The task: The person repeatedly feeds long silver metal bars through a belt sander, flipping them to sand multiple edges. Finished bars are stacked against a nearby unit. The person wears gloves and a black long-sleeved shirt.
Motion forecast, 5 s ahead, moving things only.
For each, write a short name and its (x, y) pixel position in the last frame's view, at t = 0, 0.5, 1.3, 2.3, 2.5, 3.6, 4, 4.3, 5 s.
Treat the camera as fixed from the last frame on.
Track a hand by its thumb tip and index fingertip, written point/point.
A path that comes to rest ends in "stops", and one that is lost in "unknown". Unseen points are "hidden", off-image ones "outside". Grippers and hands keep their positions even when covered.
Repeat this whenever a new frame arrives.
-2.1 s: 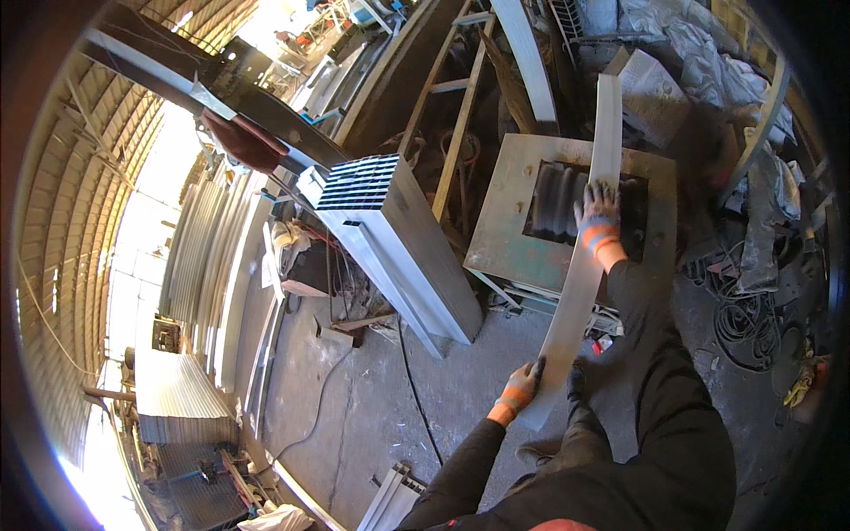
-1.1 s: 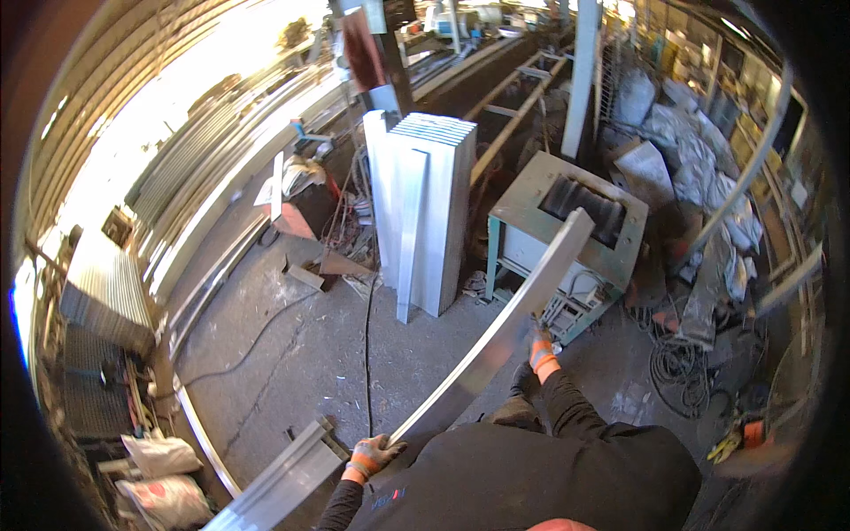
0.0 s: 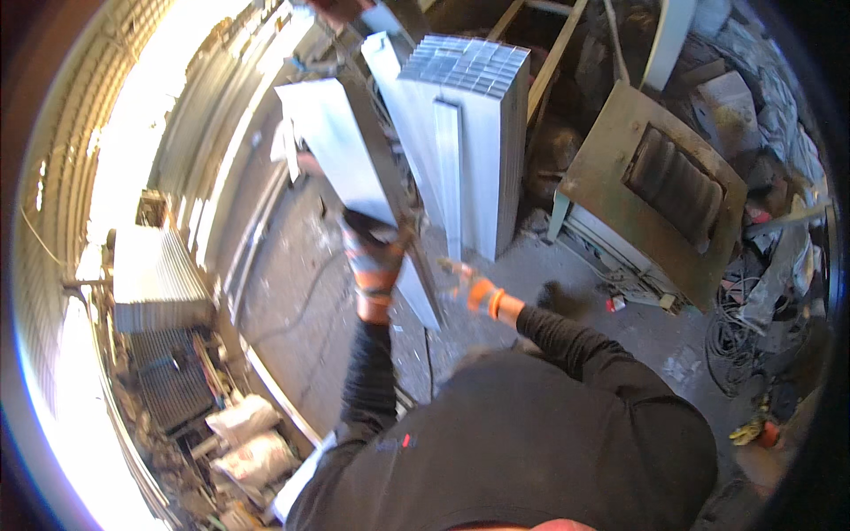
pair of silver rectangular metal bars: (372, 210) (379, 173) (443, 156) (445, 151) (441, 152) (434, 147) (434, 148) (434, 147) (431, 157)
left hand: (412, 226)/(365, 207) (378, 175)/(349, 159) (433, 155)/(410, 139) (436, 140)/(409, 125) (433, 141)/(407, 126) (429, 134)/(405, 119) (430, 133)/(405, 120) (431, 135)/(406, 120) (373, 74)/(371, 70)
right hand: (442, 293)/(441, 264) (584, 314)/(597, 310) (551, 363)/(564, 363) (538, 364)/(550, 364) (536, 364)/(548, 364) (533, 364)/(545, 362) (535, 360)/(546, 358) (536, 359)/(546, 357) (547, 345)/(554, 340)

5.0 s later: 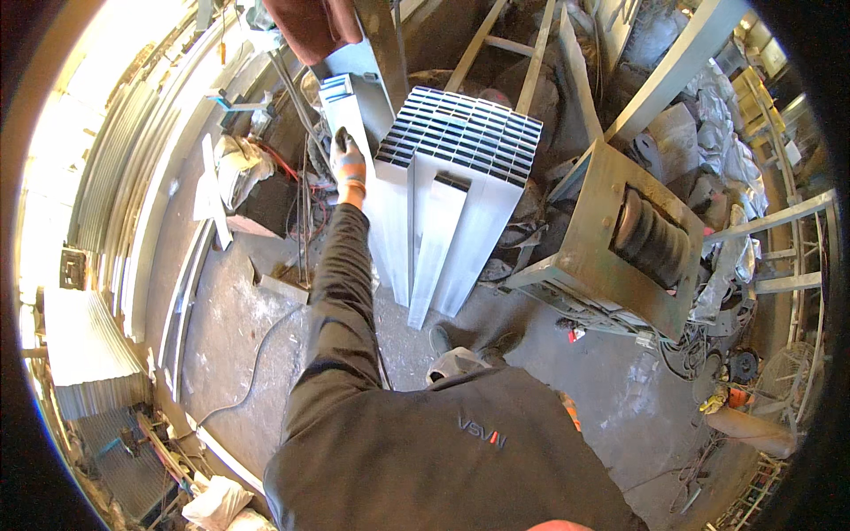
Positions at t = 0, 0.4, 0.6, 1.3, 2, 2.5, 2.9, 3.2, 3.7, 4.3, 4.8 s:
silver rectangular metal bar: (353, 153) (357, 174) (355, 174) (298, 284) (313, 420) (393, 476) (428, 506) (444, 506) (461, 497) (563, 448) (564, 423)
silver rectangular metal bar: (436, 246) (436, 246) (436, 246) (436, 246) (452, 264) (428, 320) (427, 466) (451, 487) (460, 497) (590, 415) (586, 408)
left hand: (349, 135)/(344, 127) (346, 113)/(346, 93) (347, 116)/(343, 95) (273, 272)/(252, 269) (303, 436)/(284, 445) (408, 476)/(386, 488) (445, 507)/(416, 516) (454, 513)/(430, 511) (470, 522)/(438, 530) (550, 474)/(526, 470) (583, 482)/(570, 476)
right hand: (545, 398)/(548, 391) (538, 410)/(542, 406) (532, 412)/(537, 409) (540, 327)/(545, 320) (446, 220)/(449, 187) (434, 280)/(420, 284) (439, 474)/(428, 472) (461, 500)/(432, 485) (472, 484)/(453, 474) (636, 439)/(646, 407) (542, 479)/(532, 471)

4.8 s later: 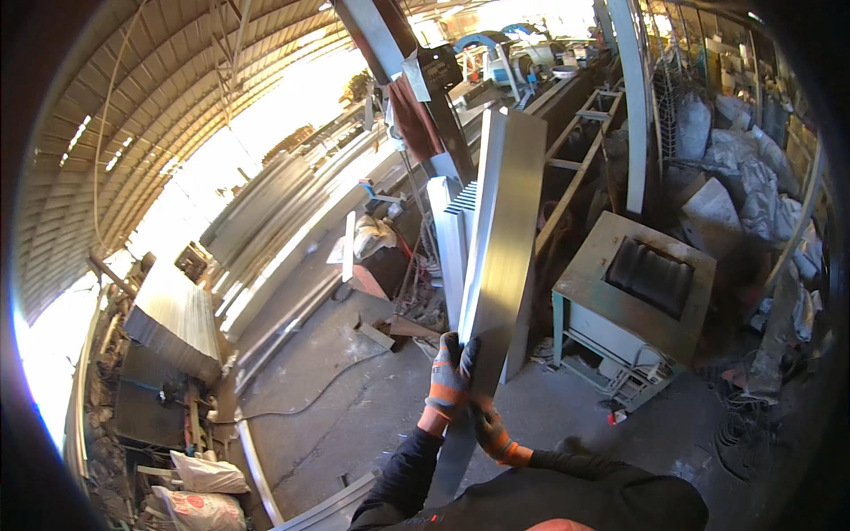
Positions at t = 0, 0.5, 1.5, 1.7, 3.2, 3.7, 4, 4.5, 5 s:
silver rectangular metal bar: (477, 305) (461, 381) (511, 406) (528, 400) (562, 394) (618, 323) (652, 281) (639, 302) (584, 388)
silver rectangular metal bar: (498, 305) (465, 392) (516, 417) (533, 411) (564, 401) (626, 318) (659, 272) (648, 296) (590, 390)
left hand: (476, 347)/(467, 338) (459, 428)/(429, 396) (426, 485)/(434, 486) (413, 496)/(417, 505) (444, 483)/(443, 488) (549, 397)/(557, 417) (606, 338)/(615, 358) (579, 382)/(586, 402) (495, 468)/(502, 485)
right hand: (473, 408)/(467, 397) (496, 410)/(488, 392) (537, 371)/(553, 351) (568, 359)/(575, 337) (594, 363)/(627, 346) (640, 269)/(652, 256) (673, 230)/(676, 217) (654, 256)/(659, 242) (611, 337)/(620, 322)

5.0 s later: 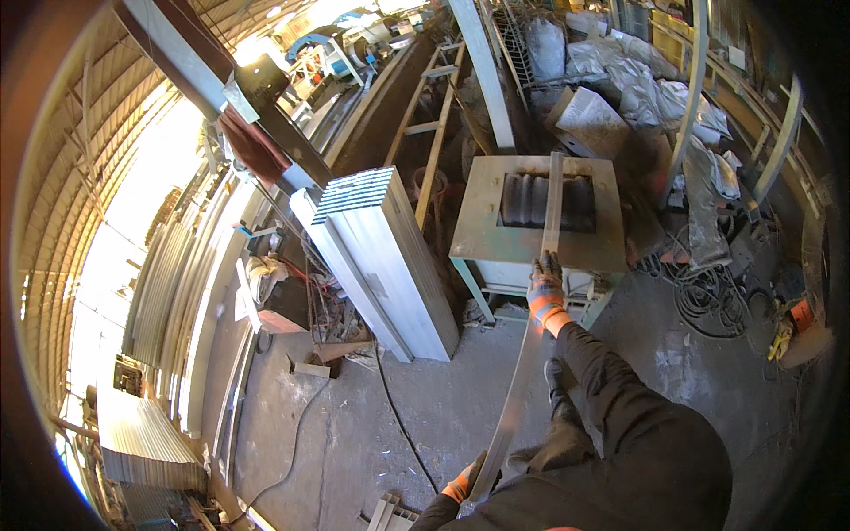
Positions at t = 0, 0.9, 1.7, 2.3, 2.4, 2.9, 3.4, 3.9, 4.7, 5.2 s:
silver rectangular metal bar: (529, 339) (547, 223) (540, 278) (524, 366) (527, 353) (538, 216) (542, 241) (521, 345) (545, 245) (550, 211)
silver rectangular metal bar: (537, 340) (548, 227) (540, 281) (525, 370) (528, 357) (545, 217) (549, 242) (529, 347) (547, 246) (552, 211)
left hand: (483, 453)/(500, 464) (534, 323)/(519, 324) (514, 398)/(506, 396) (477, 510)/(469, 499) (480, 507)/(473, 491) (545, 298)/(525, 295) (535, 353)/(516, 350) (486, 494)/(468, 488) (522, 341)/(512, 349) (541, 284)/(528, 295)
right hand: (533, 277)/(535, 258) (531, 179)/(544, 167) (526, 241)/(532, 221) (507, 357)/(514, 334) (512, 344)/(516, 321) (535, 163)/(540, 147) (543, 199)/(544, 183) (521, 321)/(524, 300) (534, 207)/(539, 195) (536, 174)/(545, 158)

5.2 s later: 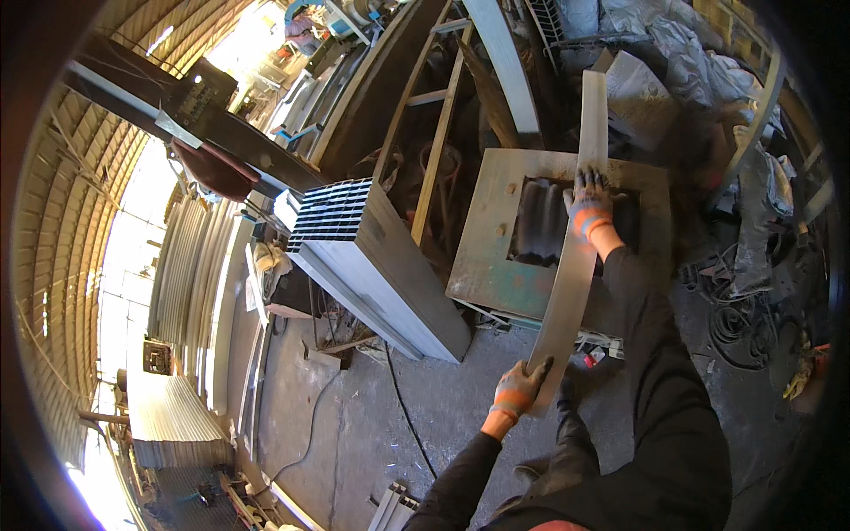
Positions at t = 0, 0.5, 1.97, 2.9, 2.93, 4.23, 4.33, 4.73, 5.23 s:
silver rectangular metal bar: (579, 255) (539, 400) outside (570, 291) (573, 283) (523, 441) (529, 431) (553, 287) (559, 308)
silver rectangular metal bar: (582, 256) (542, 402) outside (572, 293) (575, 285) (526, 443) (535, 434) (563, 290) (568, 311)
left hand: (550, 367)/(534, 367) (487, 501)/(477, 496) outside (510, 419)/(504, 427) (514, 410)/(508, 421) outside outside/(450, 530) (518, 433)/(495, 428) (516, 459)/(494, 451)
right hand: (566, 190)/(580, 166) (530, 351)/(553, 321) outside (554, 208)/(570, 183) (557, 199)/(572, 176) (517, 395)/(525, 369) (530, 367)/(536, 341) (564, 198)/(578, 173) (577, 223)/(586, 195)

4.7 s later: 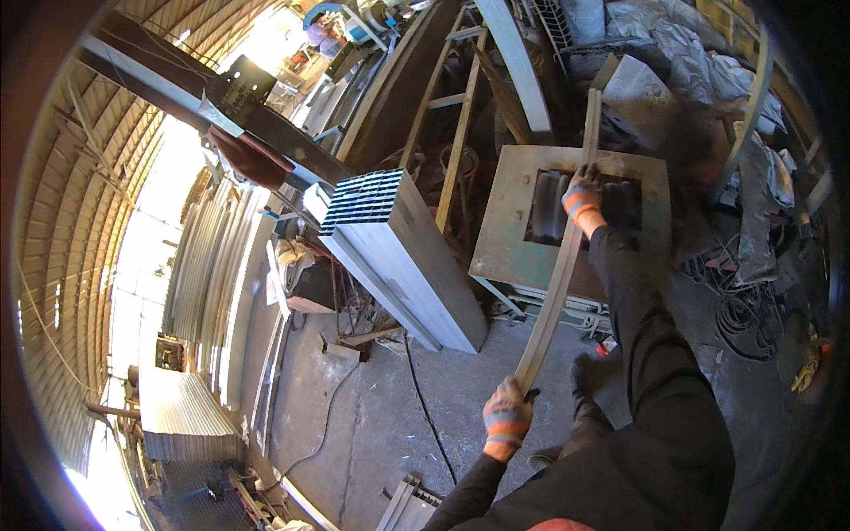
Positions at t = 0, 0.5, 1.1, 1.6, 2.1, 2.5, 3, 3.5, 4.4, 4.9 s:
silver rectangular metal bar: (564, 259) (570, 277) (519, 421) (561, 352) (585, 247) (571, 301) (533, 414) (548, 325) (566, 318) (526, 428)
silver rectangular metal bar: (574, 262) (578, 280) (527, 424) (564, 353) (587, 248) (573, 303) (536, 415) (559, 328) (574, 321) (535, 430)
left hand: (537, 394)/(515, 389) (535, 420)/(515, 412) outside/(452, 526) (503, 479)/(499, 476) (555, 336)/(545, 345) (528, 420)/(519, 416) (477, 516)/(471, 508) (509, 467)/(488, 459) (530, 452)/(513, 441) outside/(463, 527)
right hand: (573, 184)/(585, 163) (585, 207)/(591, 182) (527, 381)/(546, 352) (578, 289)/(583, 262) (572, 177)/(586, 158) (564, 242)/(578, 217) (525, 375)/(546, 346) (550, 269)/(566, 242) (572, 257)/(581, 230) (525, 398)/(547, 371)

